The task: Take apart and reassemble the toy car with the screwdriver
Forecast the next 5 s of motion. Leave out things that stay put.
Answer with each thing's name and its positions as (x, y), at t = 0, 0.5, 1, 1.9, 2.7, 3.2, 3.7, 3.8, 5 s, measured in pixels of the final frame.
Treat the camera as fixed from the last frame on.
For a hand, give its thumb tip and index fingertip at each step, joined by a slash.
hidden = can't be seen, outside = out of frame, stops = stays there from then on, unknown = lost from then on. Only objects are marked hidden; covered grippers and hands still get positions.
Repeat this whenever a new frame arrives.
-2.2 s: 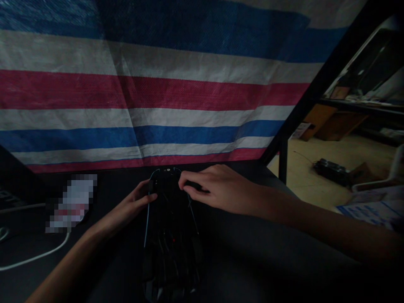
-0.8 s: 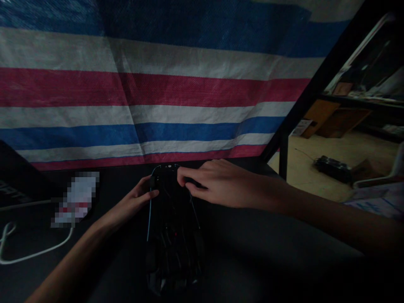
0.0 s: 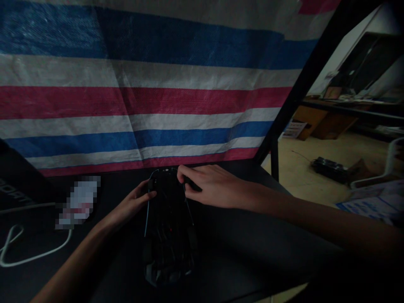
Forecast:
black-handled screwdriver: (190, 183) (185, 185) (191, 185) (181, 187) (198, 172) (217, 192) (207, 182) (199, 185) (208, 188)
smartphone with lit screen: (79, 201) (79, 201) (79, 201) (79, 201) (79, 197) (94, 193) (99, 190) stops
left hand: (155, 192)/(157, 179) (157, 191)/(158, 178) (156, 192)/(158, 179) (156, 192)/(157, 177) (110, 207)/(87, 187) (97, 208)/(80, 195) unknown
right hand: (187, 189)/(182, 183) (182, 189)/(178, 183) (191, 194)/(182, 186) (179, 189)/(176, 185) (191, 158)/(195, 169) (214, 177)/(214, 188) (200, 185)/(201, 188) (194, 191)/(192, 191) (191, 212)/(183, 210)

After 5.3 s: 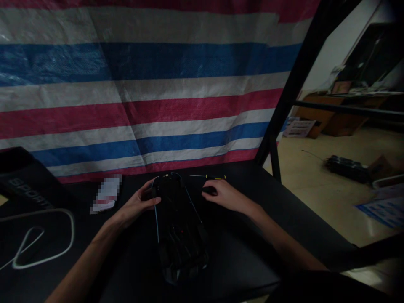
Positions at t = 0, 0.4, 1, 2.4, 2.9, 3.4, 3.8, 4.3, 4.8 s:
black and blue toy car: (179, 226) (193, 214) (195, 219) stops
black-handled screwdriver: (209, 190) (209, 185) (179, 197) (179, 185) (168, 189) (169, 188) (170, 191) (161, 193) (165, 190)
left hand: (161, 198)/(160, 179) (172, 191)/(165, 176) (174, 198)/(170, 182) (172, 201)/(171, 181) (171, 200)/(172, 183) (171, 200)/(171, 182) (171, 200)/(171, 183) (170, 202)/(172, 192) (172, 200)/(173, 191)
right hand: (202, 197)/(202, 197) (203, 193)/(204, 197) (173, 207)/(177, 208) (169, 190)/(171, 193) (161, 191)/(164, 185) (164, 193)/(164, 187) (163, 194)/(166, 190) (156, 198)/(155, 194) (162, 193)/(161, 190)

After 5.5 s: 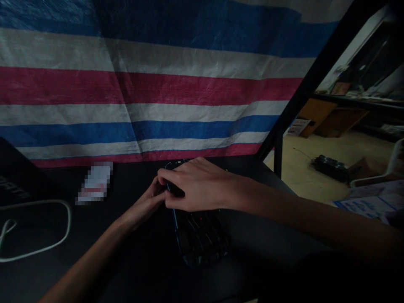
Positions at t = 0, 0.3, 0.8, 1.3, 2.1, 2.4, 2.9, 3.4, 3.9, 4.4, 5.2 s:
black and blue toy car: (198, 219) (197, 217) (198, 218) (197, 216) (196, 214) (196, 212) stops
black-handled screwdriver: (173, 188) (168, 183) (172, 182) (177, 184) (173, 169) (215, 171) (217, 193) (220, 195) stops
left hand: (171, 194)/(170, 181) (171, 192)/(172, 183) (172, 192)/(172, 172) (173, 192)/(171, 172) (172, 190)/(170, 171) (172, 190)/(169, 172) (172, 188)/(166, 170) (167, 187)/(167, 174) (164, 187)/(166, 175) (162, 186)/(167, 177) (164, 183)/(157, 192)
right hand: (165, 194)/(164, 188) (162, 190)/(162, 181) (169, 189)/(162, 180) (171, 189)/(166, 183) (164, 172)/(169, 163) (207, 157)/(204, 160) (210, 185)/(209, 183) (214, 181)/(210, 181) (216, 183)/(210, 182) (216, 186)/(209, 183) (214, 181)/(210, 182)

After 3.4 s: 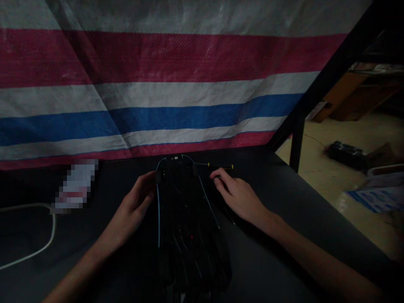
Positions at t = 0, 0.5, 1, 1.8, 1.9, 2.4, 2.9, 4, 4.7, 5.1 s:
black-handled screwdriver: (223, 199) (224, 200) (223, 200) (223, 200) (224, 200) (222, 201) (228, 197) (218, 171) (204, 184) (203, 189)
left hand: (156, 193)/(158, 175) (153, 192)/(157, 176) (150, 191)/(157, 178) (153, 188)/(145, 198) (152, 187)/(147, 198) (152, 186)/(150, 196) (155, 187)/(153, 174) (167, 198)/(159, 173) stops
right hand: (216, 182)/(211, 180) (218, 184)/(211, 181) (218, 187)/(210, 183) (215, 182)/(211, 182) (213, 183)/(210, 183) (211, 190)/(209, 184) (216, 185)/(215, 184) (202, 174)/(209, 178) (196, 193)/(199, 190) (201, 208)/(204, 206)

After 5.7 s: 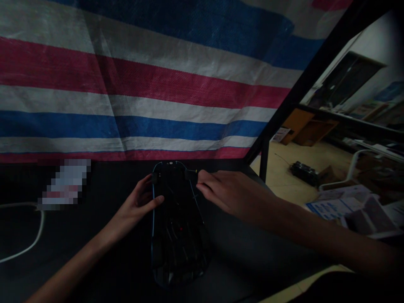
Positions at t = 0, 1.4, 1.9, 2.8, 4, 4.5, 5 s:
black-handled screwdriver: (202, 183) (210, 181) (206, 175) (189, 172) (211, 186) (207, 178) (208, 178)
right hand: (199, 188)/(200, 189) (204, 184)/(199, 181) (200, 180)/(199, 178) (189, 178)/(185, 172) (206, 191)/(200, 184) (201, 183)/(198, 181) (201, 184)/(198, 184)

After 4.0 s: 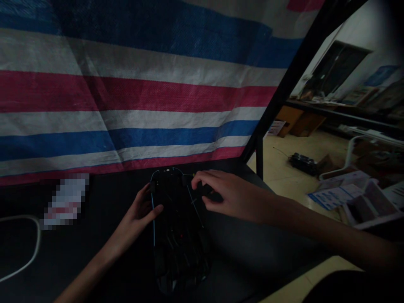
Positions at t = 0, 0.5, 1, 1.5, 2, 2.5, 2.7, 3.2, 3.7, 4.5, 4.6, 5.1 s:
black-handled screwdriver: (207, 192) (202, 184) (203, 185) (203, 185) (204, 184) (203, 181) (203, 184) (203, 184) (204, 184) stops
right hand: (202, 198)/(196, 192) (197, 190)/(194, 189) (197, 191)/(194, 191) (198, 190)/(194, 187) (197, 191)/(196, 191) (195, 189)/(194, 189) (196, 191)/(193, 189) (196, 189)/(188, 182) (198, 189)/(191, 188) (199, 189)/(195, 190) (199, 189)/(195, 189) (196, 189)/(193, 189)

